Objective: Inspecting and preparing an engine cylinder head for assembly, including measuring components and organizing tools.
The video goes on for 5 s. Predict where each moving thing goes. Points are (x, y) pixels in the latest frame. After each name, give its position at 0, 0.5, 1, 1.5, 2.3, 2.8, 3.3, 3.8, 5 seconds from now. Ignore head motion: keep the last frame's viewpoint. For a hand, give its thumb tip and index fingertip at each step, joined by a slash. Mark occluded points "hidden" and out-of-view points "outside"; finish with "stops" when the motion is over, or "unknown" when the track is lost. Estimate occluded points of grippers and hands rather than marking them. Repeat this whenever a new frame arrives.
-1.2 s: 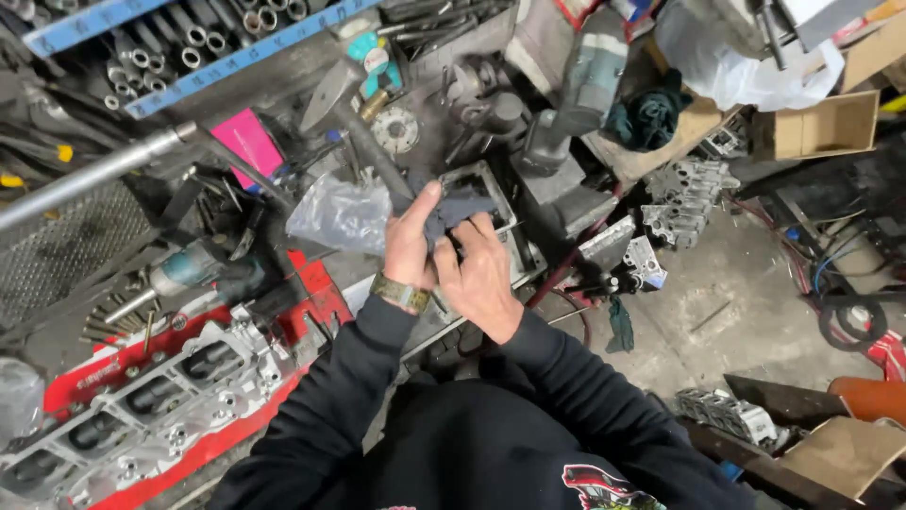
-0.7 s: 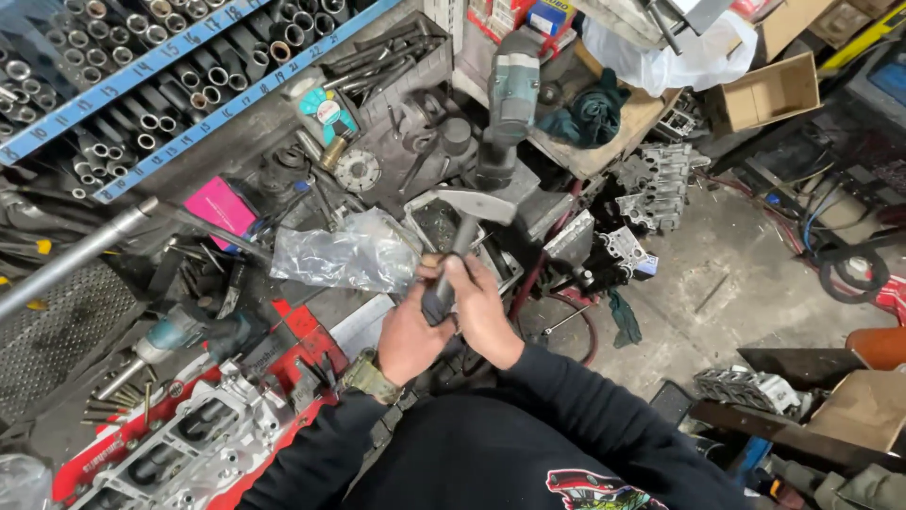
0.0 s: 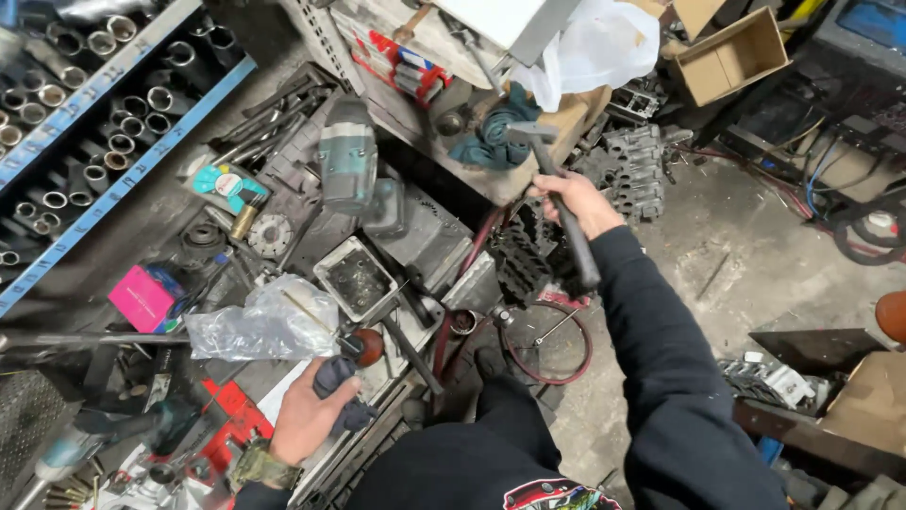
hammer with dark handle: (558, 198) (511, 111) (504, 60) hidden hidden hidden hidden hidden hidden
dark grey rag: (340, 388) (343, 418) (325, 493) (307, 461) (256, 508) (250, 467) (195, 400) (229, 437) (239, 492)
clear plastic bag: (265, 323) (265, 323) (265, 323) (265, 323) (110, 479) outside stops
red-handled pliers: hidden hidden hidden hidden (223, 343) (276, 310) (149, 410) (171, 400) (186, 379)
left hand: (353, 385)/(344, 376) (357, 409)/(348, 402) (331, 477)/(320, 481) (287, 433)/(301, 432) (245, 499)/(218, 462) (258, 452)/(214, 439) (145, 395)/(161, 374) (174, 410)/(221, 391) (175, 463)/(210, 445)
right hand: (542, 180)/(538, 178) (512, 137)/(528, 147) (532, 57)/(530, 56) (400, 286)/(403, 293) (251, 410)/(234, 404) (311, 330)/(323, 316) (218, 402)/(233, 414) (237, 386)/(254, 414) (227, 386)/(242, 392)

